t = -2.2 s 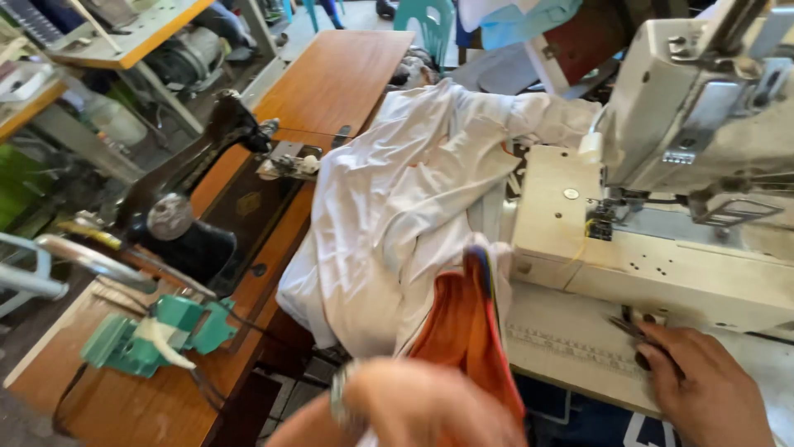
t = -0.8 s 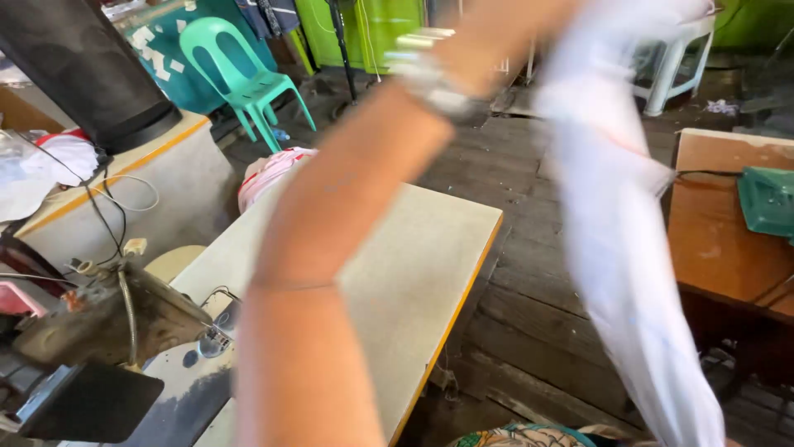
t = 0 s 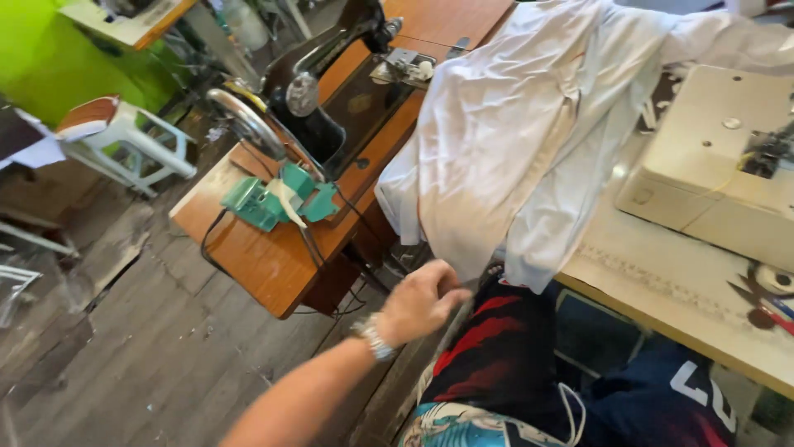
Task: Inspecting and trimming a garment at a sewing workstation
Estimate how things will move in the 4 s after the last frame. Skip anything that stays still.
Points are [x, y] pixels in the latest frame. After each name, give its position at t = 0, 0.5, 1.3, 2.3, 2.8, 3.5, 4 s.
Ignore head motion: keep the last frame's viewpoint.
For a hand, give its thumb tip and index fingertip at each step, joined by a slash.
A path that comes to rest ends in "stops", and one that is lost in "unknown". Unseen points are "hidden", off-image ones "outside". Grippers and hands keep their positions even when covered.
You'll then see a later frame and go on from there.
white and orange jersey with navy trim and red label: [496, 143] [496, 165] [500, 153] [526, 136] [564, 151] [508, 161] [514, 146]
left hand: [459, 300]/[444, 287] [460, 308]/[442, 309] [549, 270]/[583, 258] [658, 203]/[650, 192] [594, 126]/[607, 142] [534, 197]/[523, 199] [528, 189]/[524, 193]
right hand: [511, 411]/[457, 387] [484, 318]/[478, 312] [545, 299]/[541, 292] unknown

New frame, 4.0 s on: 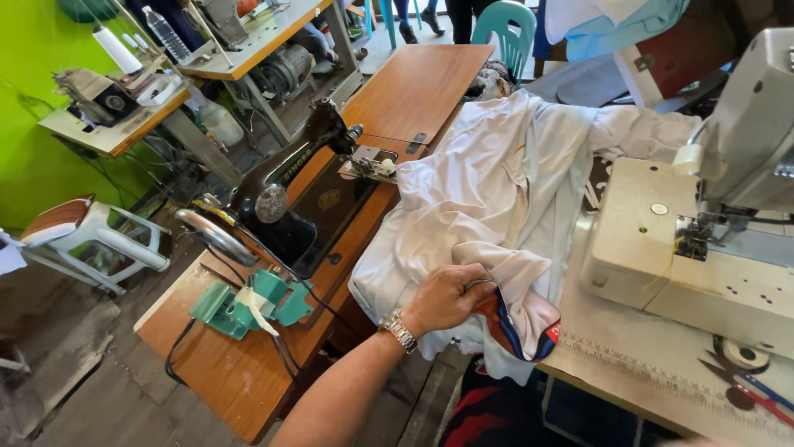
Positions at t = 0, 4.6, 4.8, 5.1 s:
white and orange jersey with navy trim and red label: [478, 230] [482, 266] [497, 273] [509, 278]
left hand: [493, 284]/[490, 287] [433, 334]/[438, 333] [434, 346]/[441, 345] [440, 263]/[461, 236]

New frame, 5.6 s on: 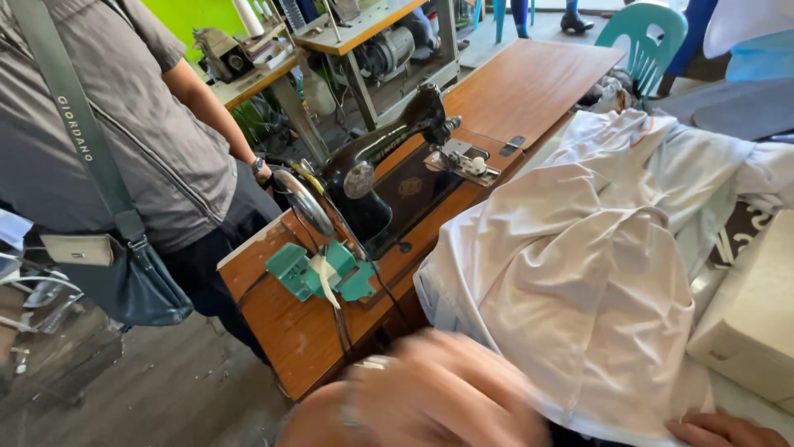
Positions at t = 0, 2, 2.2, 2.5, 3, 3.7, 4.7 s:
white and orange jersey with navy trim and red label: [583, 298] [589, 300] [579, 289] [575, 282] [596, 292] [580, 293] [588, 283]
left hand: [457, 431]/[495, 439] [514, 359]/[545, 365] [521, 359]/[552, 366] [549, 339]/[557, 337] [550, 283]/[565, 282] [504, 337]/[545, 333] [515, 340]/[541, 330]

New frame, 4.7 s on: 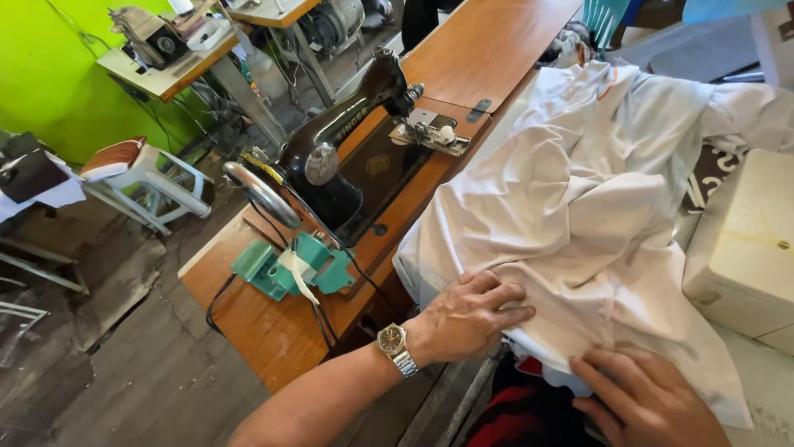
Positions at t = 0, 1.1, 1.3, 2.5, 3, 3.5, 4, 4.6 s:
white and orange jersey with navy trim and red label: [577, 255] [581, 256] [572, 253] [573, 248] [575, 245] [574, 245] [631, 297] [678, 294]
left hand: [507, 322]/[533, 308] [506, 328]/[516, 334] [514, 328]/[520, 328] [504, 321]/[538, 322] [524, 350]/[539, 325] [537, 320]/[543, 319] [724, 264]/[695, 267] outside
right hand: [577, 403]/[574, 361] [632, 390]/[614, 370] [628, 391]/[617, 369] [619, 357]/[620, 352] [632, 365]/[609, 352] [610, 370]/[611, 346] [697, 399]/[682, 391] [790, 367]/outside

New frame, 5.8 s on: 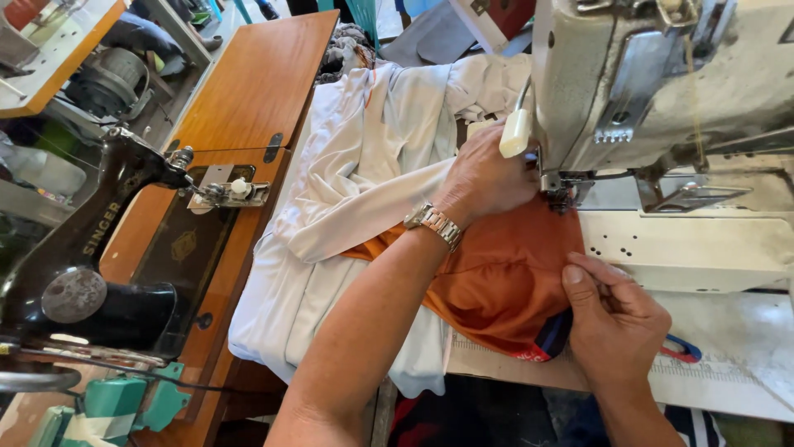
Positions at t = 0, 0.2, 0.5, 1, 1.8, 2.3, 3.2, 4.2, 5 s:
white and orange jersey with navy trim and red label: [478, 267] [478, 264] [476, 263] [477, 261] [468, 259] [436, 244] [398, 248] [406, 254] [395, 258]
left hand: [526, 178]/[524, 165] [532, 172]/[523, 156] [531, 172]/[532, 150] [529, 171]/[523, 152] [442, 339]/[479, 310] [367, 190]/[373, 165] [316, 211]/[318, 216] [289, 219]/[323, 207] [256, 227]/[296, 239]
right hand: [572, 268]/[577, 258] [572, 266]/[577, 256] [571, 265]/[576, 255] [567, 264]/[570, 255] [569, 338]/[560, 288] [550, 263]/[541, 221] [562, 242]/[549, 221] [560, 219]/[554, 211] [549, 245]/[548, 226]

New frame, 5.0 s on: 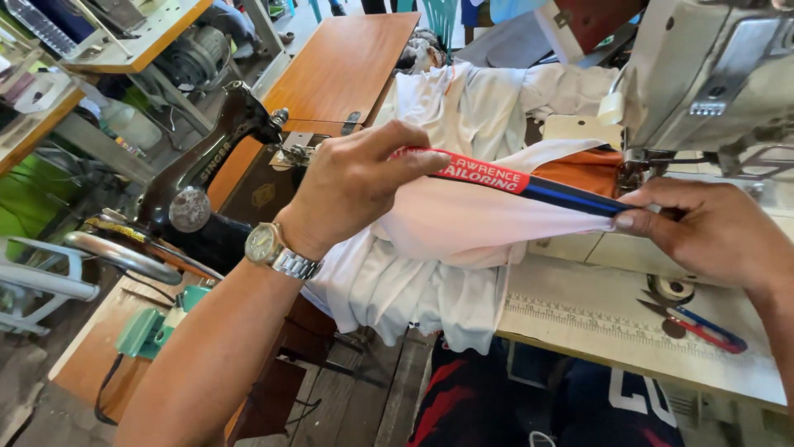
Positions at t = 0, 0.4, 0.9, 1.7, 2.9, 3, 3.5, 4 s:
white and orange jersey with navy trim and red label: [490, 205] [490, 211] [482, 230] [555, 282] [565, 240] [566, 245] [538, 229] [540, 202]
red and blue thread snips: [695, 325] [695, 325] [695, 325] [695, 325] hidden hidden hidden [679, 309]
left hand: [397, 151]/[436, 160] [427, 194]/[437, 191] [463, 214]/[456, 210] [597, 225]/[612, 218] [605, 149]/[613, 117] [609, 139]/[611, 124] [558, 101]/[557, 125] [533, 63]/[544, 48]
right hand: [623, 219]/[622, 206] [591, 223]/[586, 210] [547, 219]/[541, 212] [617, 369]/[594, 352] [652, 298]/[621, 279] [656, 284]/[631, 270] [656, 221]/[619, 216] [674, 327]/[681, 297]

